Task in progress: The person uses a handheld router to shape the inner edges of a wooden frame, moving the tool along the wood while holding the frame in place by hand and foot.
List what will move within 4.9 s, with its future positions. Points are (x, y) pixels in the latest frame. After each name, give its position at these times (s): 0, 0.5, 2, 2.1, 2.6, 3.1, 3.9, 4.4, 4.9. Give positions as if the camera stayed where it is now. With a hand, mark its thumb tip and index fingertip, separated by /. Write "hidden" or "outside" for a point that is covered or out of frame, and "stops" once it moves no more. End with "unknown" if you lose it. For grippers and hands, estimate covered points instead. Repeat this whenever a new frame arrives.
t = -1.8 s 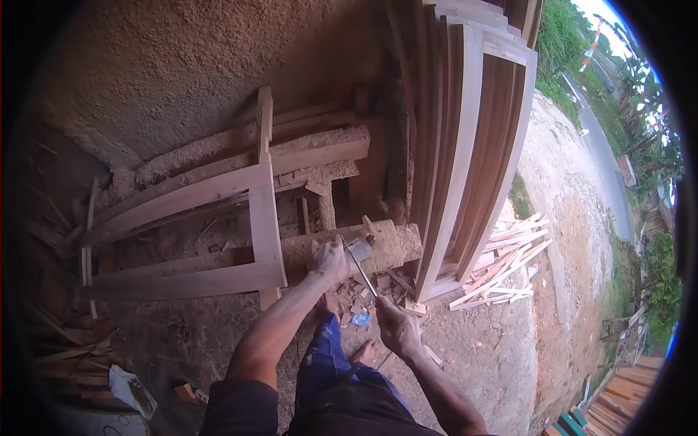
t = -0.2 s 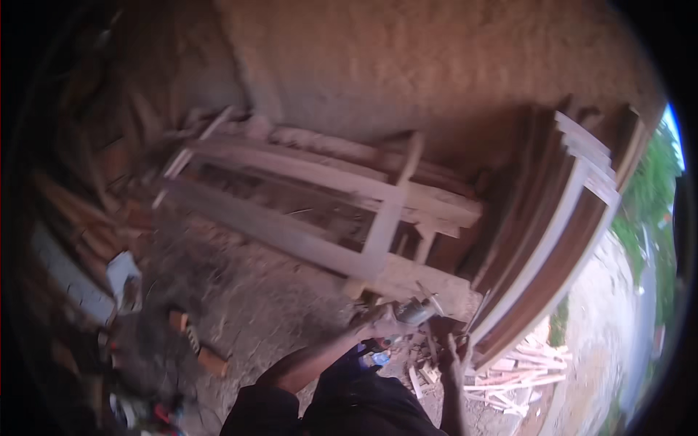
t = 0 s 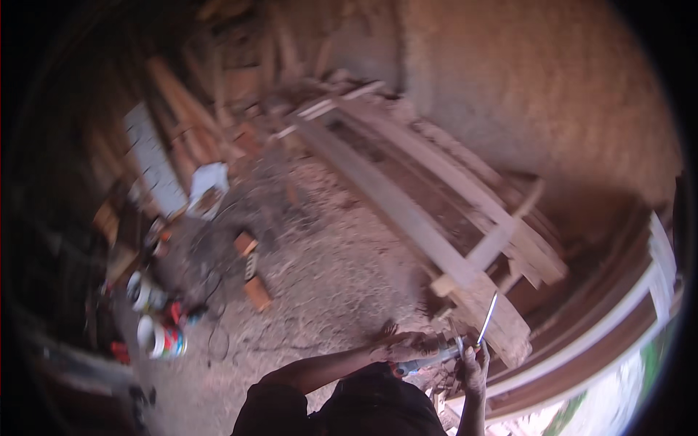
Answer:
handheld electric router: (425, 358) (327, 353) (203, 321) (200, 317) (188, 315) (180, 187) (181, 265) (184, 200) (185, 252)
screwdriver with red and yellow handle: (484, 327) (360, 305) (239, 324) stops
left hand: (438, 354)/(429, 350) (314, 350)/(326, 347) (194, 320)/(211, 322) (192, 319)/(211, 320) (177, 345)/(205, 338) (155, 431)/outside (195, 300)/(197, 298) outside (171, 305)/(173, 305)
right hand: (469, 348)/(468, 338) (346, 330)/(347, 325) (196, 310)/(181, 314) (192, 302)/(177, 307) (201, 299)/(192, 298) (179, 200)/(184, 201) (182, 261)/(186, 279) (187, 195)/(184, 204) (185, 247)/(190, 267)

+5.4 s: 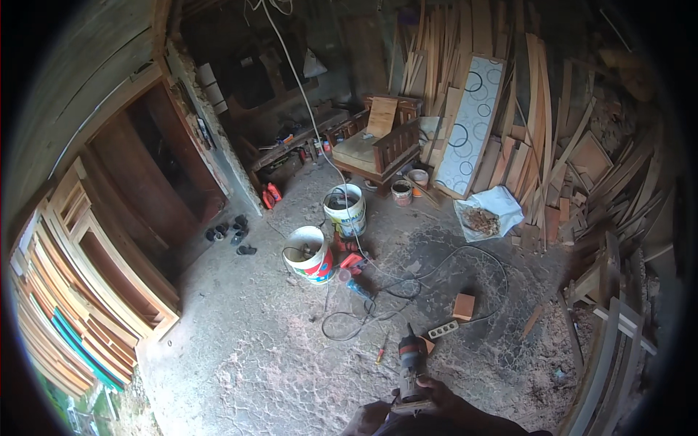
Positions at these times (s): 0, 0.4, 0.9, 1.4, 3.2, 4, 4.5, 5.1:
handheld electric router: (412, 368) (461, 344) (527, 324) (529, 309) (573, 208) (552, 227) (546, 239) (555, 245)
white power plug on black cord: hidden hidden hidden hidden (402, 283) (441, 234) hidden hidden
left hand: (386, 406)/(386, 413) (330, 424)/(326, 427) (347, 398)/(351, 401) (480, 330)/(483, 328) (405, 276)/(395, 277) (450, 237)/(441, 238) (520, 227)/(517, 229) (529, 228)/(527, 231)
right hand: (418, 381)/(401, 386) (463, 361)/(442, 364) (524, 331)/(510, 328) (534, 315)/(515, 317) (575, 209)/(570, 212) (554, 231)/(551, 234) (546, 237)/(542, 242) (555, 241)/(549, 246)

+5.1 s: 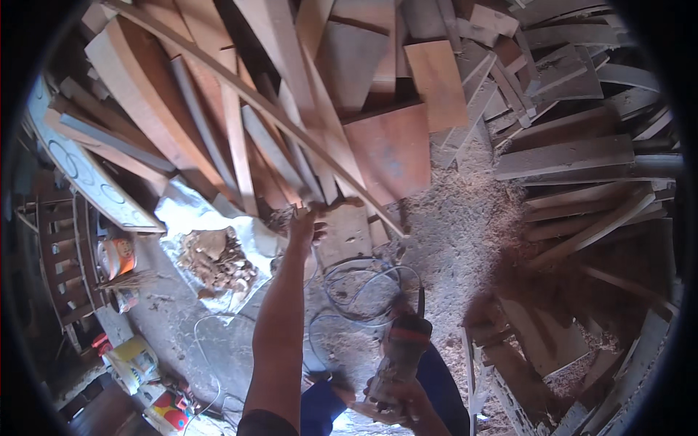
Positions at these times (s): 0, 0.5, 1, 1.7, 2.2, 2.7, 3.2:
handheld electric router: (400, 360) (400, 362) (374, 379) outside (349, 385) (350, 374) (347, 371)
worn light brown wooden board: (344, 234) (320, 293) (285, 338) (259, 320) stops
white plastic sack with wood scraps: (216, 251) (216, 251) (216, 251) (216, 251) (216, 251) (204, 267) (200, 305)
white power plug on black cord: hidden (287, 347) (254, 384) hidden hidden hidden hidden
left hand: (318, 209)/(318, 216) (308, 343)/(298, 339) (271, 386)/(265, 376) (253, 415)/(254, 416) (301, 274)/(304, 268) (221, 314)/(217, 307) (227, 361)/(223, 357)
right hand: (390, 388)/(377, 374) (395, 381)/(382, 372) (374, 400)/(369, 387) outside/(344, 435) (342, 408)/(337, 394) (346, 392)/(336, 381) (345, 387)/(334, 379)

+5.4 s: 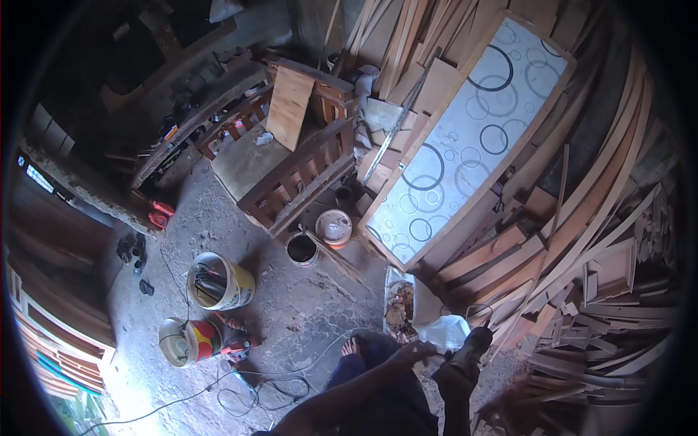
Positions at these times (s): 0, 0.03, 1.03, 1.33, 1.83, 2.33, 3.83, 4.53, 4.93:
handheld electric router: (466, 358) (465, 357) (481, 326) (466, 346) (431, 357) (426, 362) (410, 358) outside outside
wood-framed white panel with circle pattern: (467, 142) (467, 142) (467, 142) (474, 144) (450, 119) (447, 101) (479, 156) stops
worn dark brown wooden board: hidden hidden hidden hidden (403, 209) (403, 209) (361, 254) (374, 250) (369, 400)
left hand: (428, 347)/(431, 347) (421, 343)/(424, 345) (435, 111)/(421, 103) (451, 103)/(443, 108) (420, 49)/(416, 54) (403, 54)/(401, 57) (343, 259)/(342, 262) (357, 235)/(362, 230) (372, 345)/(389, 339)
right hand: (455, 368)/(463, 354) (452, 369)/(461, 355) (452, 337)/(453, 334) (433, 352)/(435, 348) (439, 360)/(424, 352) (431, 368)/(419, 360) (411, 361)/(406, 359) (298, 413)/(304, 429) outside/(309, 430)

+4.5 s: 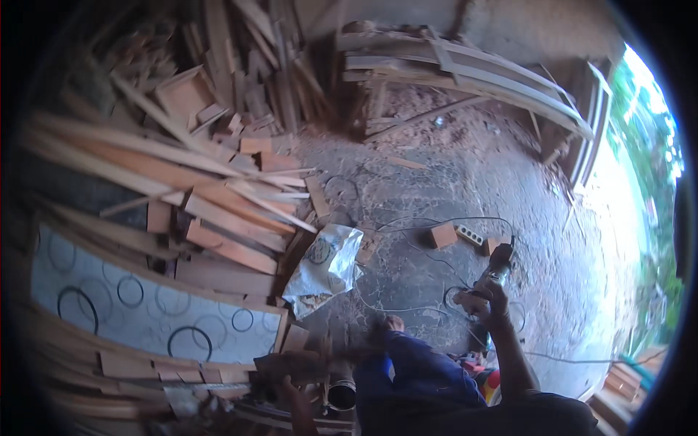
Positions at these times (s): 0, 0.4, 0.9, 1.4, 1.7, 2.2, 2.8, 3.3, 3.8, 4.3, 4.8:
handheld electric router: (491, 277) (501, 278) (488, 268) (527, 238) (517, 244) (512, 249) (496, 239) (491, 221) (541, 249) (538, 279) (531, 300)
worn dark brown wooden board: (288, 370) (397, 289) (458, 245) (478, 226) (452, 254) (443, 264) (420, 243) (415, 258) (292, 298) (294, 341) (365, 335)
left hand: (293, 375)/(286, 372) (366, 307)/(352, 296) (412, 260)/(410, 253) (428, 251)/(436, 243) (426, 243)/(427, 236) (432, 249)/(422, 225) (405, 257)/(409, 221) (392, 250)/(386, 223) (282, 291)/(273, 286) (302, 334)/(295, 332) (359, 313)/(355, 310)
right hand: (474, 305)/(483, 288) (499, 279)/(482, 279) (483, 269)/(468, 266) (502, 247)/(491, 234) (491, 245)/(489, 231) (483, 252)/(487, 235) (474, 250)/(466, 229) (469, 244)/(475, 219) (524, 272)/(528, 253) (542, 286)/(520, 282) (541, 297)/(531, 290)

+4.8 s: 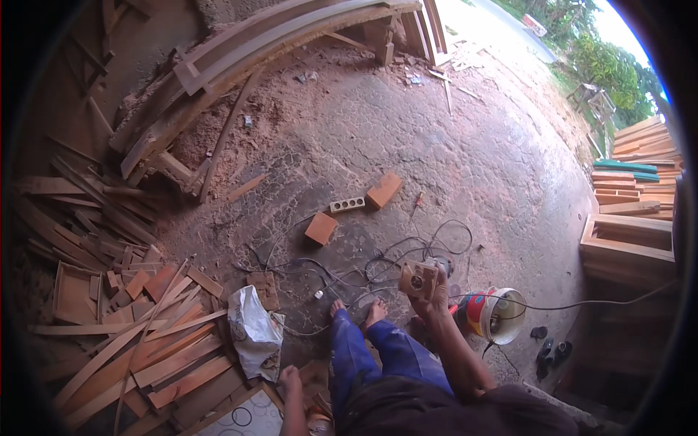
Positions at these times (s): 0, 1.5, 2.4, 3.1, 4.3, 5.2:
handheld electric router: (428, 276) (414, 233) (436, 253) (445, 262) stops
white power plug on black cord: (318, 294) (302, 294) (348, 203) (355, 203) (354, 205) (409, 186)
left hand: (294, 369)/(291, 366) (312, 296)/(313, 299) (342, 204)/(341, 200) (354, 204)/(348, 199) (350, 203)/(348, 198) (310, 215)/(304, 208)
right hand: (439, 265)/(421, 263) (414, 235)/(408, 234) (431, 255)/(427, 254) (441, 266)/(435, 262) (427, 255)/(437, 250) (445, 260)/(463, 237)

